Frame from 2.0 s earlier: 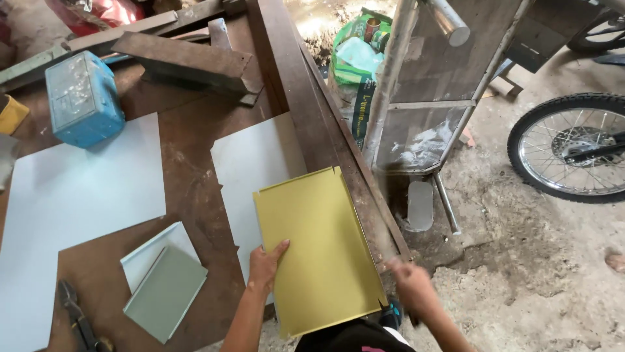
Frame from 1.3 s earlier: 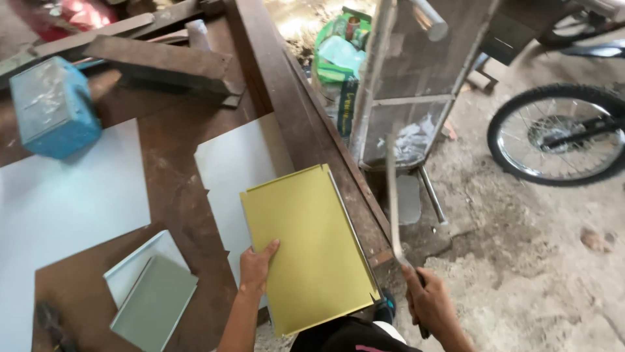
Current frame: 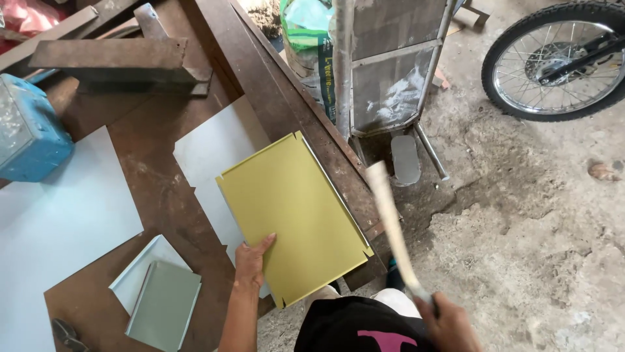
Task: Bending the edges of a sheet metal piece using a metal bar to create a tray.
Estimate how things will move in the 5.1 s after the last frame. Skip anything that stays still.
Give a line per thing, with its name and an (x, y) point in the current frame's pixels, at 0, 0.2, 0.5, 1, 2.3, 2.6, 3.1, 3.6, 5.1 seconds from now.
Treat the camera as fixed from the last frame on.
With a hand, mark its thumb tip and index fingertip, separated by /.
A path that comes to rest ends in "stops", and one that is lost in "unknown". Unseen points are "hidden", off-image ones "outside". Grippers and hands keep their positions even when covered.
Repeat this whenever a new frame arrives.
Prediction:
yellow sheet metal tray: (293, 218) (294, 218) (296, 223) (296, 220) (293, 221) (298, 225) (293, 218) (294, 219) (297, 234)
bent metal bar with black handle: (398, 246) (386, 250) (377, 249) (381, 233) (354, 209) (388, 238) (418, 265) (399, 259) (355, 217)
right hand: (416, 299)/(428, 311) (411, 299)/(428, 312) (403, 289)/(420, 301) (395, 279)/(413, 292) (364, 239)/(381, 248) (400, 291)/(419, 310) (422, 327)/(440, 346) (416, 314)/(434, 329) (367, 244)/(386, 254)

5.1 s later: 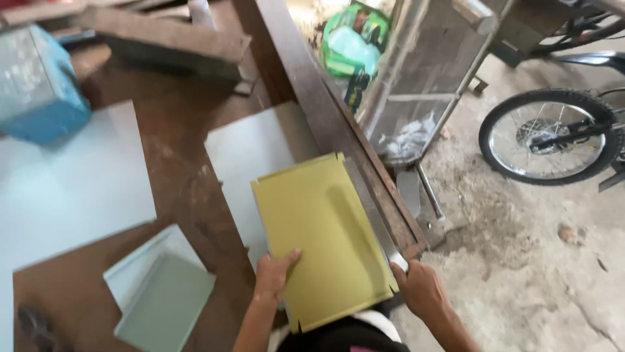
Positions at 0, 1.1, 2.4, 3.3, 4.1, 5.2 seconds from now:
yellow sheet metal tray: (323, 240) (318, 235) (293, 247) (295, 246) (292, 242) (297, 245)
bent metal bar with black handle: (380, 230) (412, 227) (383, 244) (400, 246) (408, 261) (381, 255)
left hand: (298, 243)/(297, 240) (263, 235)/(272, 249) (242, 268)/(239, 264) (240, 254)/(234, 249) (236, 258)/(230, 253) (243, 255)/(235, 252)
right hand: (392, 258)/(407, 270) (419, 265)/(426, 273) (420, 284)/(424, 287) (412, 262)/(423, 284) (424, 309)/(427, 327) (408, 285)/(418, 305)

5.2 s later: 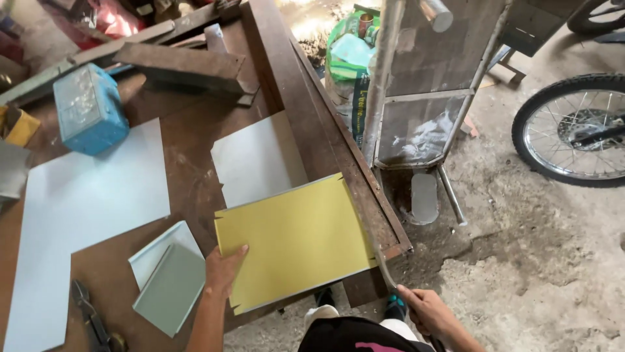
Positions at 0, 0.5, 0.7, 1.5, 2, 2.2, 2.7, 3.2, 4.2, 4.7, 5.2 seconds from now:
yellow sheet metal tray: (295, 242) (335, 203) (336, 202) (333, 212) (294, 232) (291, 233) (289, 246) (291, 232) (332, 235) (316, 235) (307, 233)
bent metal bar with black handle: (379, 256) (374, 258) (380, 257) (384, 267) (403, 227) (410, 217) (371, 252) (413, 271) (428, 214) (387, 226) (382, 207)
left hand: (246, 248)/(242, 245) (321, 270)/(312, 281) (284, 203)/(265, 197) (277, 218)/(275, 219) (247, 240)/(248, 239) (245, 241)/(245, 240) (245, 247)/(244, 245) (244, 245)/(244, 242) (349, 224)/(314, 189) (343, 201)/(294, 191) (364, 260)/(339, 197)
right hand: (404, 288)/(415, 310) (408, 298)/(429, 313) (414, 300)/(435, 315) (417, 312)/(436, 324) (423, 267)/(426, 289) (412, 245)/(412, 270) (398, 273)/(404, 294) (428, 305)/(436, 328) (428, 247)/(438, 266) (376, 271)/(386, 269) (375, 245)/(380, 242)

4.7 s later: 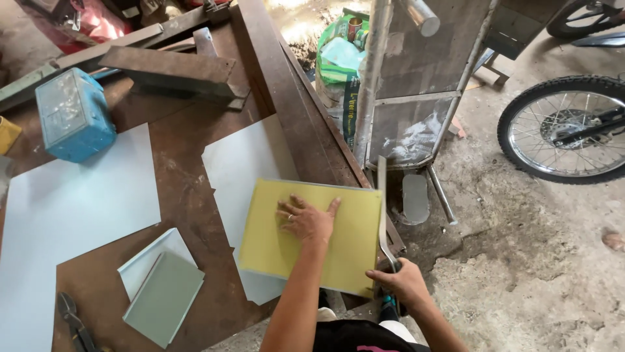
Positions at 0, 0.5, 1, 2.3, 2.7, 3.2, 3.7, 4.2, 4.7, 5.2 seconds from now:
yellow sheet metal tray: (312, 237) (303, 235) (299, 238) (293, 228) (293, 227) (293, 227) (295, 226) (297, 216) stops
bent metal bar with black handle: (383, 227) (378, 208) (369, 197) (365, 195) (360, 195) (355, 194) (377, 194) (380, 224) (377, 205) (367, 253)
left hand: (340, 202)/(290, 193) (360, 261)/(335, 199) (355, 253)/(327, 189) (349, 248)/(322, 182) (349, 247)/(321, 181) (350, 246)/(321, 180) (345, 245)/(324, 179) (347, 236)/(325, 173) stops
right hand: (372, 272)/(383, 270) (372, 246)/(376, 243) (365, 238)/(368, 235) (359, 229)/(363, 228) (358, 232)/(362, 229) (360, 229)/(360, 227) (374, 232)/(382, 239) (385, 272)/(393, 289) (375, 262)/(384, 279) (380, 301)/(390, 315)

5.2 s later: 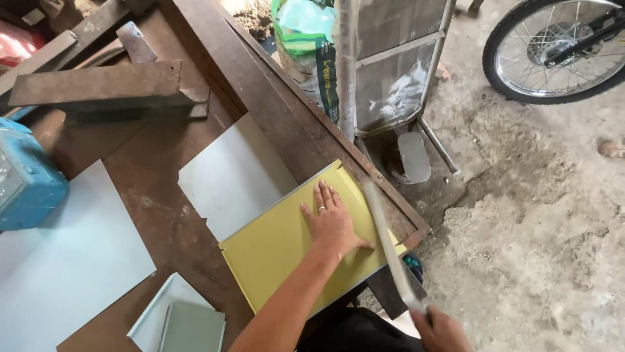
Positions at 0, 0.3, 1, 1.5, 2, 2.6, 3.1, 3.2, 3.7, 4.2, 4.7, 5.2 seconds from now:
yellow sheet metal tray: (310, 244) (310, 250) (322, 250) (291, 214) (307, 251) (303, 254) (302, 253) (302, 251) (302, 247) (302, 246) (304, 243) (305, 238)
bent metal bar with black handle: (391, 256) (424, 239) (467, 252) (433, 220) (387, 210) (386, 216) (387, 215) (386, 215) (387, 211) (390, 210) (396, 210) (385, 208)
left hand: (374, 251)/(327, 186) (371, 252)/(328, 188) (330, 204)/(294, 183) (238, 253)/(253, 253) (318, 304)/(321, 317) (363, 245)/(318, 181) (363, 248)/(318, 179) (364, 248)/(317, 180) (364, 249)/(319, 178) stops
right hand: (418, 308)/(431, 318) (438, 311)/(444, 328) (474, 300)/(475, 323) (433, 266)/(443, 272) (385, 251)/(391, 246) (382, 254)/(387, 249) (387, 250)/(390, 247) (388, 249)/(390, 247) (387, 248)/(391, 247) (387, 249)/(391, 246) (390, 248)/(397, 248) (402, 267)/(410, 275)

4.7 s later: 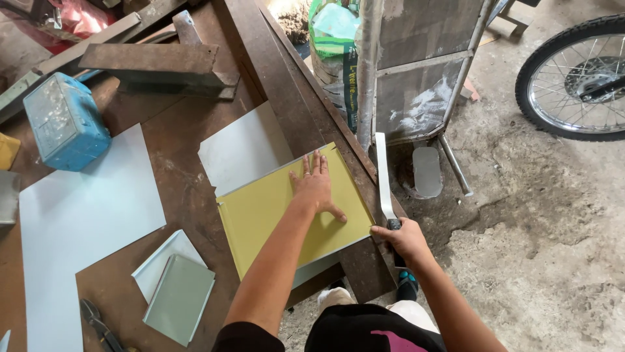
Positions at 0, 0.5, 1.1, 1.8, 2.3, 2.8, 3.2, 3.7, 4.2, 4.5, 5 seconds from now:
yellow sheet metal tray: (295, 211) (295, 206) (297, 199) (302, 207) (331, 222) (313, 216) stops
bent metal bar with black handle: (385, 196) (372, 190) (389, 207) (436, 250) (448, 211) (381, 202) stops
left hand: (345, 223)/(320, 154) (346, 220)/(321, 152) (346, 215)/(321, 148) (327, 254)/(341, 212) (312, 267)/(326, 257) (275, 243)/(267, 239) (305, 235)/(279, 215) (363, 253)/(333, 186) stops
right hand: (373, 229)/(381, 232) (378, 244)/(385, 255) (397, 259)/(400, 283) (432, 292)/(439, 309) (434, 249)/(447, 260) (378, 244)/(384, 240) (375, 240)/(380, 239) stops

